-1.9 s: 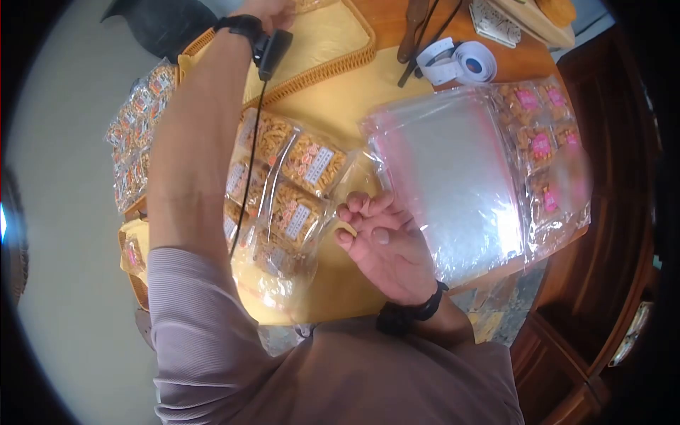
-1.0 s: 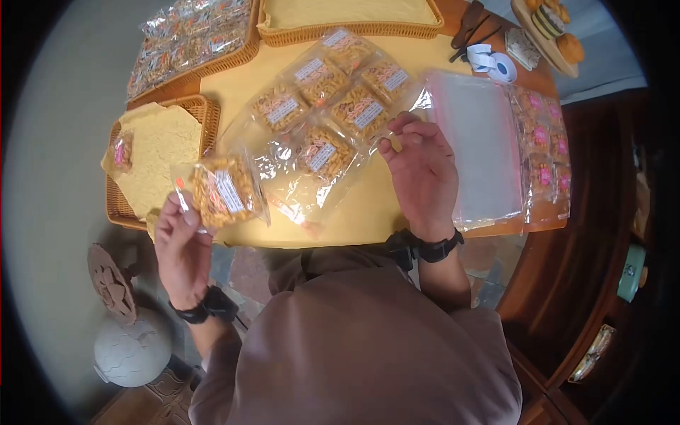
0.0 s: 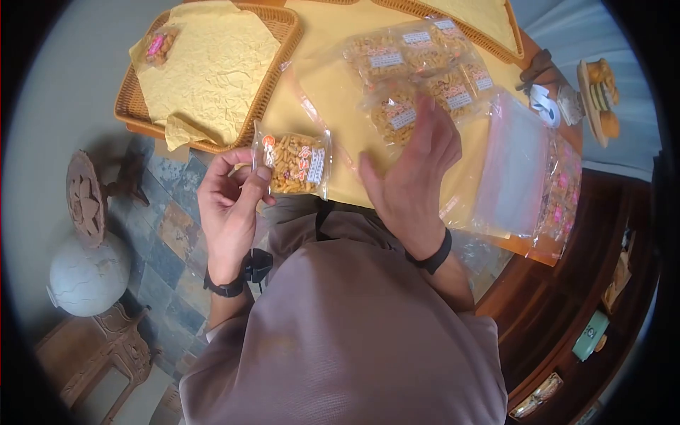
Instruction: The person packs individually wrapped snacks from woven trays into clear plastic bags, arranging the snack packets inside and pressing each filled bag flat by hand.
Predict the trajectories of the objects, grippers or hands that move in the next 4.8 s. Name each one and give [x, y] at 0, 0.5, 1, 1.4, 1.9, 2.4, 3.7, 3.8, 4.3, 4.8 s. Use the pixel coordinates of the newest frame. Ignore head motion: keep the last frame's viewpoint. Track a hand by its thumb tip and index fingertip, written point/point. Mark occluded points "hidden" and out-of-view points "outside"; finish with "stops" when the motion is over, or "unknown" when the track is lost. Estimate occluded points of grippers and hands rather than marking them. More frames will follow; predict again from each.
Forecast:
yellow snack packet with white label: [294, 163] [390, 125] [398, 127] [405, 119] [419, 120] [407, 117] stops
left hand: [264, 167]/[257, 150] [373, 108]/[374, 103] [393, 111]/[383, 86] [379, 113]/[374, 103] [400, 136]/[399, 128] [376, 108]/[367, 91] [468, 362]/[498, 297] [449, 324]/[485, 255] [463, 248]/[497, 218] unknown
right hand: [379, 152]/[423, 94] [422, 156]/[482, 108] [420, 156]/[489, 114] [400, 170]/[481, 130] [399, 178]/[477, 147] [418, 197]/[505, 162] [534, 189]/[534, 166] [550, 202]/[547, 174] [502, 271]/[483, 258] [501, 232]/[499, 206]

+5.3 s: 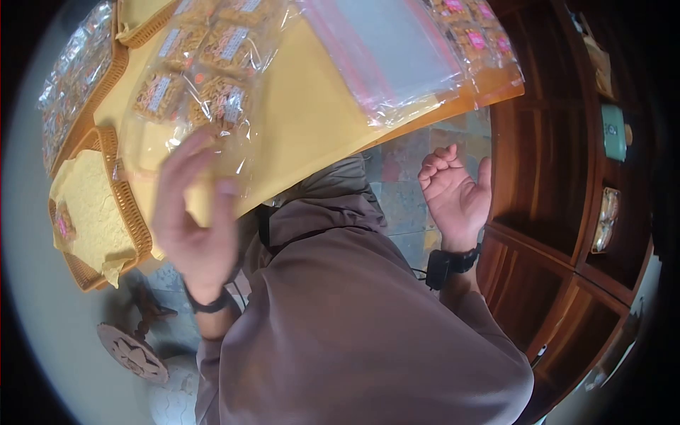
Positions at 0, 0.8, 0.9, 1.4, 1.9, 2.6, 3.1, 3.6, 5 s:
yellow snack packet with white label: [220, 103] [220, 103] [220, 103] [266, 114] [274, 134] [260, 125] [260, 143] [250, 127] [241, 137]
clear plastic bag of yellow snack packets: [200, 80] [193, 81] [196, 79] [220, 103] [216, 133] [204, 138] [207, 149] [194, 150] [197, 143]
left hand: [221, 179]/[208, 145] [128, 114]/[125, 126] [141, 115]/[142, 129] [181, 191]/[179, 181] [207, 226]/[213, 225] [214, 219]/[224, 232] [184, 218]/[230, 206] [206, 213]/[232, 220] [213, 203]/[139, 164]
right hand: [487, 154]/[455, 147] [262, 149]/[211, 119] [268, 156]/[219, 121] [300, 127]/[309, 72] [248, 151]/[256, 111] [218, 109]/[246, 90] [263, 149]/[274, 100] [243, 151]/[235, 108] [255, 148]/[249, 90]

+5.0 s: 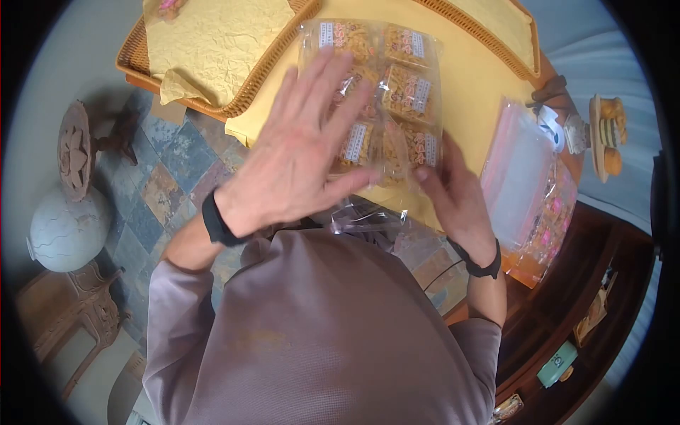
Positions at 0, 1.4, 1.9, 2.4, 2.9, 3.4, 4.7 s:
yellow snack packet with white label: [410, 149] [414, 140] [420, 133] stops
clear plastic bag of yellow snack packets: [380, 112] [383, 102] [385, 102] [386, 100] [386, 100] [388, 104] [388, 95]
left hand: [365, 168]/[365, 77] [336, 28]/[340, 13] [336, 60]/[325, 34] [314, 92]/[299, 46] [357, 72]/[323, 14] [466, 59]/[431, 39] [328, 176]/[294, 127]
right hand: [418, 170]/[443, 131] [444, 47]/[434, 37] [461, 64]/[456, 52] [473, 101]/[469, 79] [501, 165]/[500, 136] [376, 222]/[393, 180] [445, 204]/[474, 178]

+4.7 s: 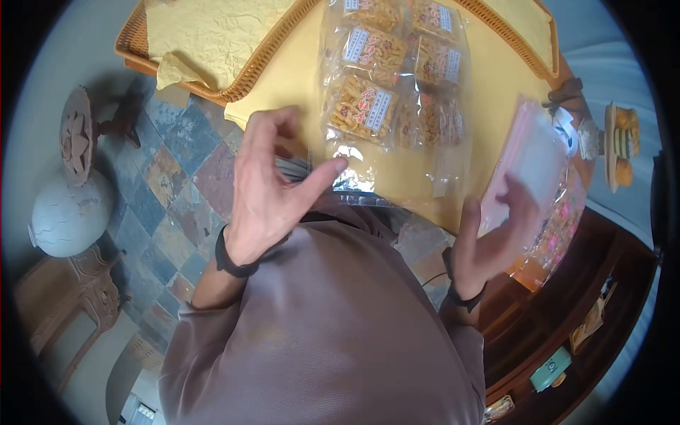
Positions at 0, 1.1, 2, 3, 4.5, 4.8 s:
yellow snack packet with white label: [431, 121] [431, 121] [431, 121] [421, 158] [470, 200] [560, 268]
clear plastic bag of yellow snack packets: [398, 90] [398, 90] [398, 90] [382, 113] [441, 158] [561, 234]
left hand: [332, 168]/[297, 114] [348, 172]/[366, 114] [345, 200]/[332, 167] [318, 183]/[310, 183] [374, 214]/[367, 209] [504, 256]/[501, 246]
right hand: [456, 204]/[489, 179] [373, 203]/[389, 143] [391, 239]/[395, 204] [425, 165]/[427, 163] [453, 235]/[468, 191] [536, 281]/[551, 248]

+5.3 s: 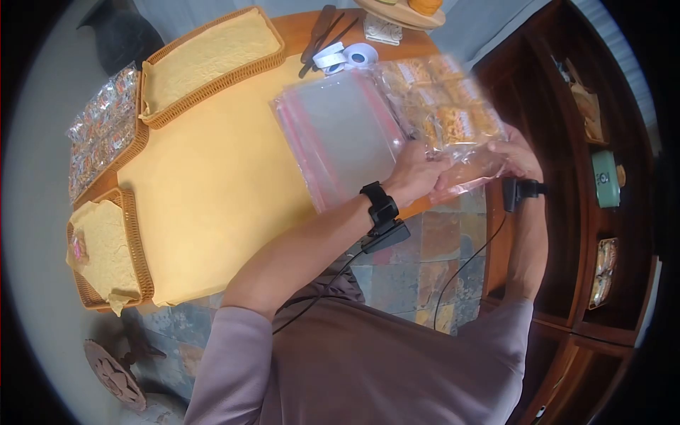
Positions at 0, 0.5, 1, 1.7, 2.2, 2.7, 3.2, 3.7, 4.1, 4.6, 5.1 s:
left hand: [451, 162]/[445, 172] [445, 197]/[433, 205] [275, 317]/[286, 306] [247, 375]/[252, 370] [248, 387]/[252, 380] [253, 391]/[257, 390] [268, 405]/[273, 401] [267, 387]/[267, 383] [269, 397]/[269, 393] [260, 376]/[258, 371] [152, 370]/[160, 374]
right hand: [487, 145]/[479, 124] [481, 142]/[481, 130] [462, 235]/[457, 232] [291, 252]/[297, 237] [284, 251]/[295, 215] [274, 257]/[277, 215] [277, 271]/[285, 233] [275, 282]/[285, 240] [276, 284]/[285, 242] [276, 284]/[281, 248] [296, 294]/[281, 270]

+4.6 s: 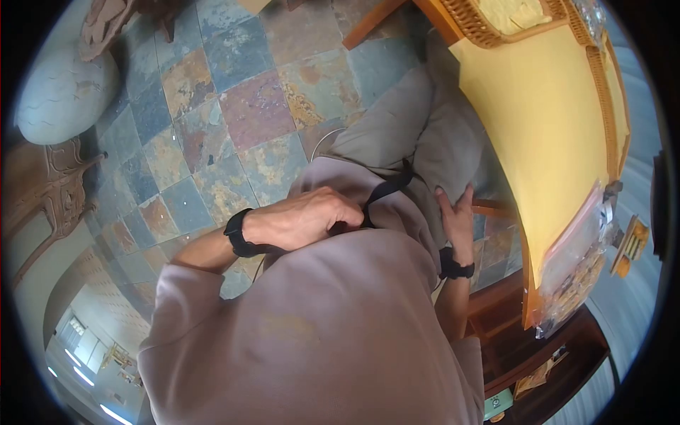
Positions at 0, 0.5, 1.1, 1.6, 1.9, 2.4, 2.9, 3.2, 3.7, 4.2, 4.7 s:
empty clear plastic bag with pink strip: [574, 236] [574, 236] [574, 236] [572, 240] [580, 249] [638, 258] [635, 199] [587, 173] [583, 165] [581, 144] [598, 166]
left hand: [344, 244]/[349, 236] [621, 273]/[611, 290] [551, 187]/[554, 186] [553, 184]/[552, 182] [555, 184]/[553, 182] [558, 183]/[565, 167] [630, 120]/[618, 77] [583, 108]/[580, 99] [562, 99]/[557, 98] [562, 94]/[553, 92] [559, 110]/[571, 100]
right hand: [439, 190]/[468, 179] [446, 224]/[465, 197] [553, 265]/[569, 263] [558, 262]/[561, 261] [579, 294]/[581, 285] [616, 329]/[621, 310] unknown

